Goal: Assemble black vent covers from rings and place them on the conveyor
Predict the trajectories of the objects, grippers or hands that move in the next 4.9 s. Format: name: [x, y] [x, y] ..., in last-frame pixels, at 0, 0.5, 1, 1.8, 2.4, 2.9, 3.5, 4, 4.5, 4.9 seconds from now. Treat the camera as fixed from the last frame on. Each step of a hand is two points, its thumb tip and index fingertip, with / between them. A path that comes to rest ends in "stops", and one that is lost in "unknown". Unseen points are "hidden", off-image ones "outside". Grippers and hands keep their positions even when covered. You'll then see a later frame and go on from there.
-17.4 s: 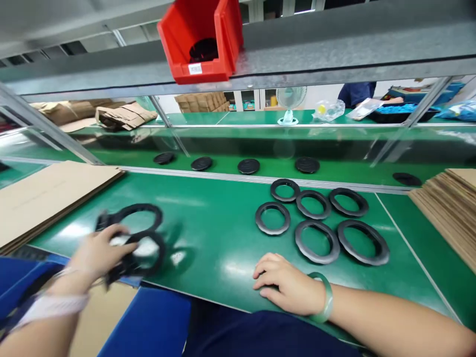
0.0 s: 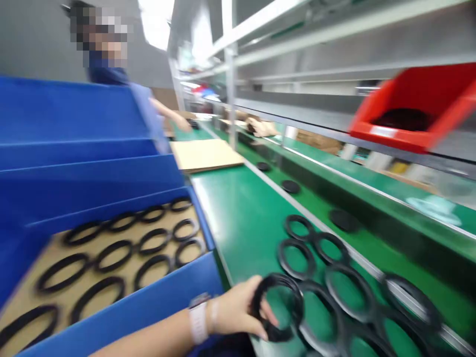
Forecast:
black plastic ring: [277, 307] [275, 299] [290, 331] [288, 318] [287, 316] [288, 316] [268, 320] [260, 321] stops
black round vent insert: hidden hidden [353, 350] [294, 321] [293, 320] [293, 321] [269, 320] [262, 320] stops
left hand: [266, 349]/[268, 297] [259, 356]/[260, 299] outside/[274, 324] outside/[281, 307] [282, 356]/[280, 307] [282, 356]/[280, 308] outside/[263, 316] outside/[252, 318] outside/[253, 318] outside/[251, 318]

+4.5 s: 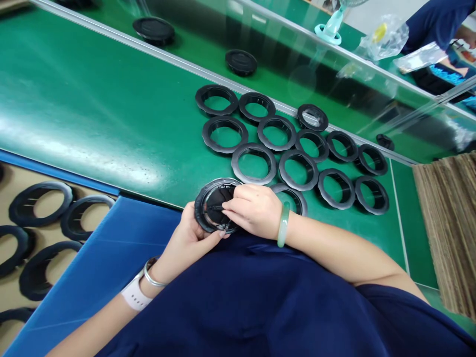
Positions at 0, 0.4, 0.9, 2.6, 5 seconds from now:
right hand: [222, 208]/[227, 211] [222, 210]/[227, 211] [221, 213]/[226, 213] [225, 212]/[219, 203] unknown

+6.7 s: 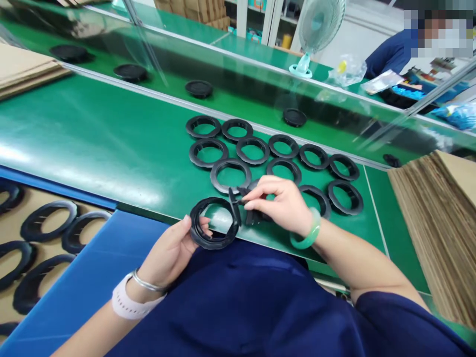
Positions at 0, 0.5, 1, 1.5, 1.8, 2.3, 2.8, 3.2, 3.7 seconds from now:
black plastic ring: [214, 222] [217, 231] [219, 224] [222, 225] [222, 226] [223, 225] [225, 226] [220, 226] [225, 237]
black round vent insert: [242, 204] [236, 214] [223, 226] [224, 226] [225, 225] [226, 225] [224, 226] [221, 225] [223, 238]
left hand: [195, 221]/[206, 222] [218, 246]/[219, 232] [226, 247]/[214, 222] [227, 248]/[215, 226] [227, 249]/[215, 228] [227, 248]/[215, 228] [229, 248]/[214, 228] [225, 251]/[209, 225] [223, 245]/[213, 226]
right hand: [245, 206]/[245, 205] [230, 213]/[228, 215] [230, 226]/[223, 229] [229, 227]/[225, 231] [226, 228]/[226, 231] [230, 227]/[226, 231] [227, 229]/[220, 221] [234, 213]/[229, 202] [228, 221]/[236, 218]

